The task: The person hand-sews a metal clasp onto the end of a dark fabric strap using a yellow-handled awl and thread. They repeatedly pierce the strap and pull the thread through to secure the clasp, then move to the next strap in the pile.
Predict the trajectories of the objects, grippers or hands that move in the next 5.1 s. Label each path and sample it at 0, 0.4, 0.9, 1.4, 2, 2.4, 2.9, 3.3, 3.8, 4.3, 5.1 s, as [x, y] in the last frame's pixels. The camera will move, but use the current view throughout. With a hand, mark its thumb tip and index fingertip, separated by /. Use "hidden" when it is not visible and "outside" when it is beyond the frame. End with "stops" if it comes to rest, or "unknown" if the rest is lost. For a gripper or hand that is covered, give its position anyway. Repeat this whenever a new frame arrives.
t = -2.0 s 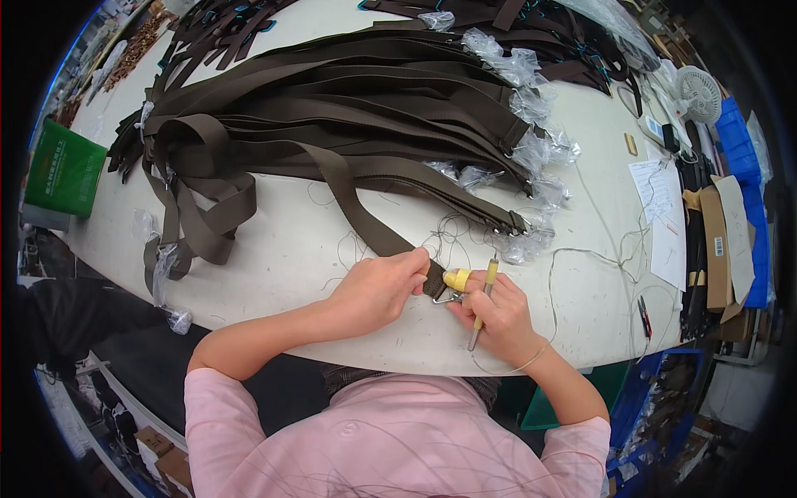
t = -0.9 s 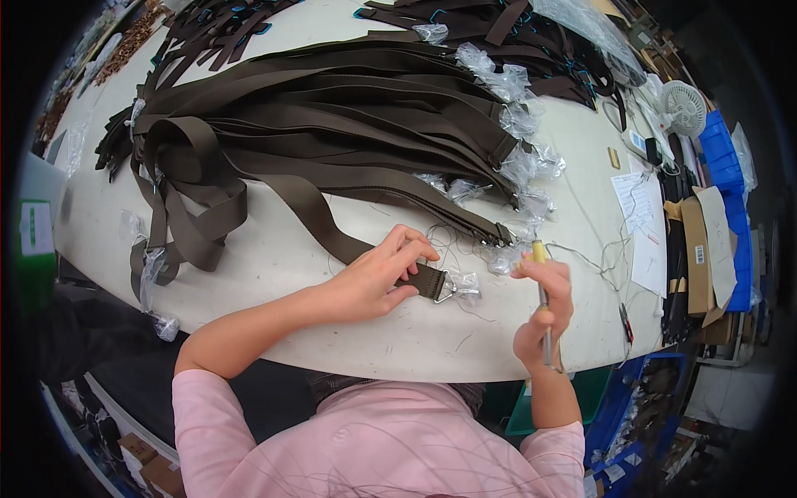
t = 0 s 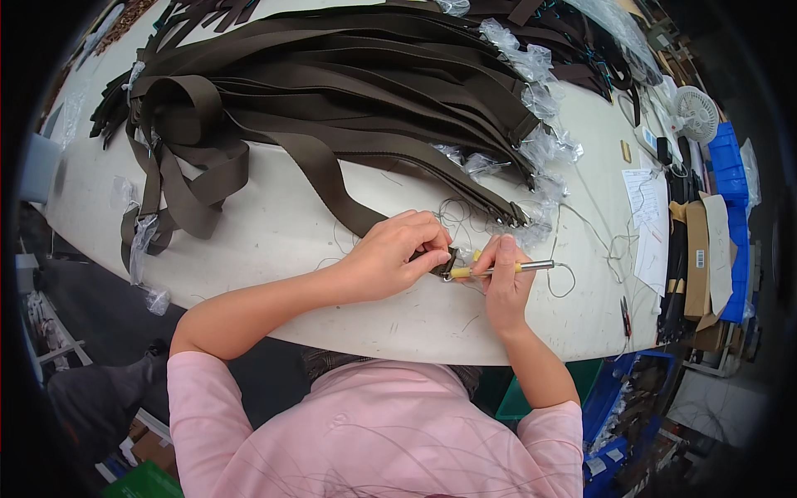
yellow-handled corded awl tool: [501, 269] [498, 269] [553, 264] [500, 261] [494, 262] [555, 250] [552, 247] [513, 253] [518, 255] [517, 255] [510, 255]
dark olive strap with metal clasp: [320, 168] [321, 167] [328, 156] [336, 154] [337, 157] [335, 155] [339, 152] stops
left hand: [441, 257]/[433, 256] [441, 258]/[433, 255] [421, 253]/[447, 233] [423, 264]/[430, 260] [420, 265]/[432, 258] [425, 250]/[431, 244] [436, 271]/[443, 234] [415, 265]/[433, 253] [434, 253]/[443, 241] [422, 256]/[433, 246] [432, 248]/[436, 241]
right hand: [509, 235]/[478, 272] [505, 236]/[476, 270] [573, 231]/[536, 266] [504, 226]/[480, 263] [494, 228]/[475, 265] [569, 217]/[536, 248] [562, 216]/[530, 244] [519, 221]/[488, 255] [524, 225]/[493, 255] [523, 226]/[492, 258] [506, 224]/[482, 254]

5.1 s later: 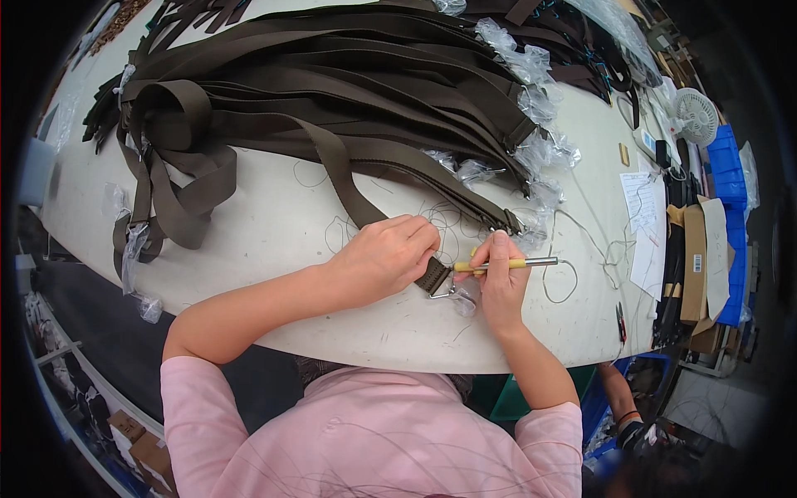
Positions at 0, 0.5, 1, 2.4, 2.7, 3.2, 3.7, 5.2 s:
yellow-handled corded awl tool: [503, 264] [502, 264] [503, 263] [500, 263] [500, 262] [501, 261] [522, 289] [478, 260]
right hand: [500, 232]/[474, 262] [499, 232]/[474, 262] [499, 232]/[475, 263] [496, 233]/[472, 260] [497, 232]/[473, 260] [498, 231]/[472, 259] [523, 268]/[495, 261] [483, 224]/[456, 262]

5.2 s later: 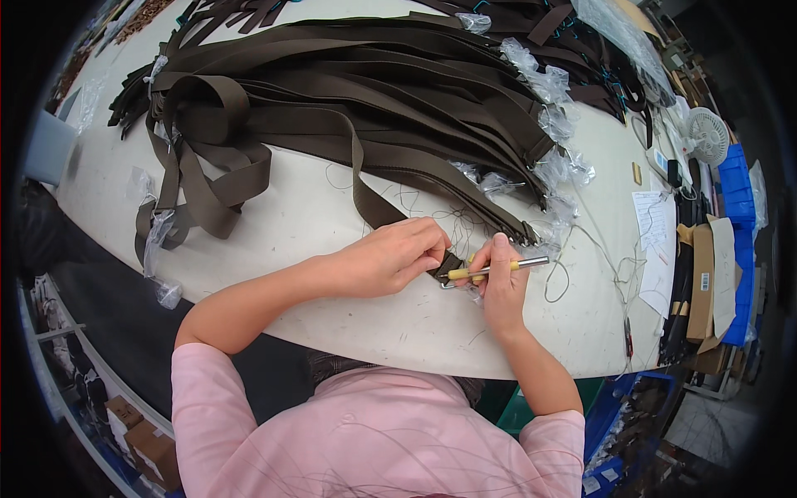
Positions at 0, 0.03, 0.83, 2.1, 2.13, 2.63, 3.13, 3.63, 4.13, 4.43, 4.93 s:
yellow-handled corded awl tool: [496, 268] [495, 268] [499, 267] [509, 266] [508, 267] [510, 266] [512, 266] [531, 273] [500, 272] stops
left hand: [429, 264]/[428, 259] [429, 264]/[428, 260] [430, 251]/[429, 243] [438, 255]/[443, 249] [438, 254]/[443, 248] [437, 252]/[442, 248] [439, 245]/[442, 242] [432, 255]/[445, 237] [417, 265]/[442, 248] stops
right hand: [502, 234]/[475, 269] [501, 234]/[474, 269] [505, 234]/[478, 268] [503, 237]/[477, 262] [503, 237]/[477, 262] [504, 235]/[477, 260] [508, 235]/[482, 262] [539, 245]/[503, 267] [495, 242]/[469, 273] stops

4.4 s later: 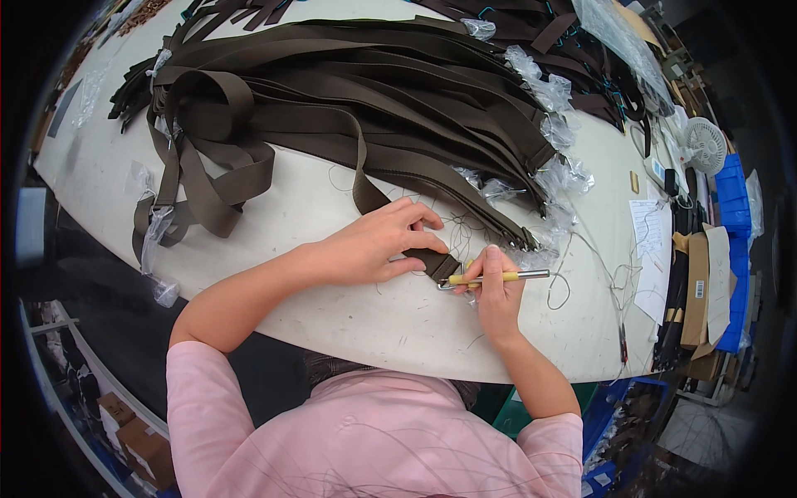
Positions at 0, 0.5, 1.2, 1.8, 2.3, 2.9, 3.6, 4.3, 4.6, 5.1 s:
yellow-handled corded awl tool: [497, 276] [497, 276] [497, 276] [511, 279] [511, 270] [507, 267] [511, 270] [533, 269] [525, 255] [554, 256]
dark olive strap with metal clasp: [361, 154] [361, 156] [360, 155] [361, 155] [365, 152] [371, 154] [376, 155] [274, 230] stops
dark olive strap with metal clasp: hidden hidden hidden hidden hidden hidden hidden [392, 168] [373, 160] [345, 164]
left hand: [417, 269]/[443, 253] [417, 269]/[442, 253] [417, 270]/[439, 251] [431, 268]/[436, 243] [432, 264]/[434, 250] [437, 259]/[437, 254] [429, 256]/[440, 240] [86, 217]/[84, 191] [448, 193]/[460, 185] [489, 233]/[501, 218]
right hand: [493, 246]/[470, 278] [493, 244]/[469, 277] [491, 246]/[468, 276] [516, 248]/[487, 282] [516, 240]/[485, 269] [505, 240]/[479, 262] [508, 242]/[484, 264] [512, 256]/[524, 250] [507, 252]/[519, 251] [527, 240]/[548, 248]

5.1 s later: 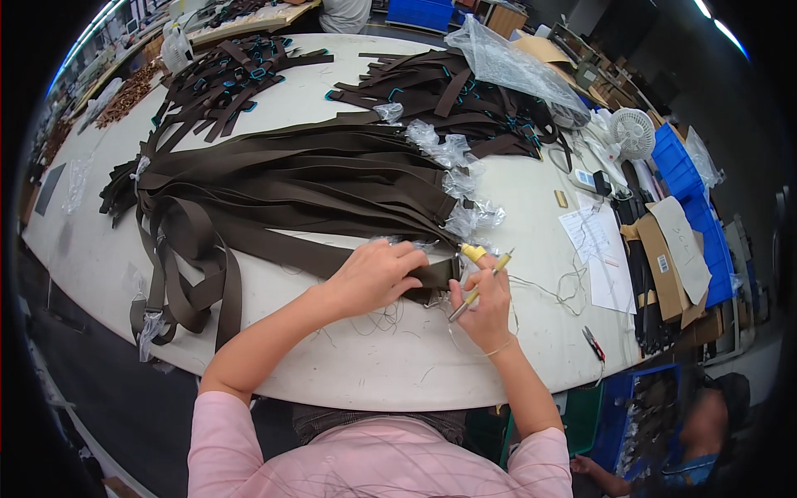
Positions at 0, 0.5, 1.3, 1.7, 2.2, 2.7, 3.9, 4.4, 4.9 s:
yellow-handled corded awl tool: [479, 288] [421, 345] [398, 337] [422, 335] [448, 330] [429, 330] [423, 320] [419, 325] [482, 307]
dark olive strap with metal clasp: [293, 250] [273, 269] [249, 251] [249, 216] [249, 254] [249, 255] [253, 272] stops
left hand: [415, 283]/[421, 268] [300, 337]/[332, 321] [202, 247]/[227, 221] [283, 283]/[302, 248] [379, 334]/[389, 305] [389, 339]/[391, 315] [392, 344]/[396, 311] [381, 340]/[388, 316] [398, 328]/[396, 322]
right hand: [453, 282]/[470, 282] [391, 347]/[411, 344] [384, 336]/[395, 337] [407, 335]/[411, 333] [419, 333]/[436, 331] [417, 336]/[419, 324] [420, 330]/[413, 320] [413, 336]/[411, 329] [468, 303]/[457, 292]

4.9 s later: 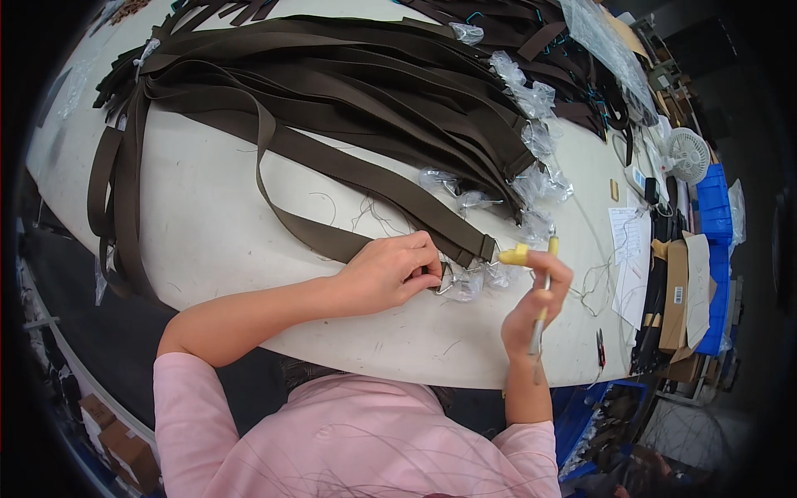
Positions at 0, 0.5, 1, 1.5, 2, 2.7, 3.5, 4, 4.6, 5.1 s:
yellow-handled corded awl tool: [544, 296] [524, 288] [467, 317] [465, 314] [460, 321] [456, 325] [499, 289] [494, 289] stops
left hand: [430, 283]/[430, 276] [426, 282]/[433, 273] [424, 288]/[446, 260] [425, 288]/[449, 272] [446, 277]/[447, 269] [438, 268]/[433, 264] stops
right hand: [536, 291]/[516, 266] [550, 268]/[484, 278] [447, 301]/[457, 306] [446, 314]/[456, 309] [443, 318]/[451, 313] [441, 330]/[446, 321] [507, 258]/[475, 288] [495, 259]/[469, 286] stops

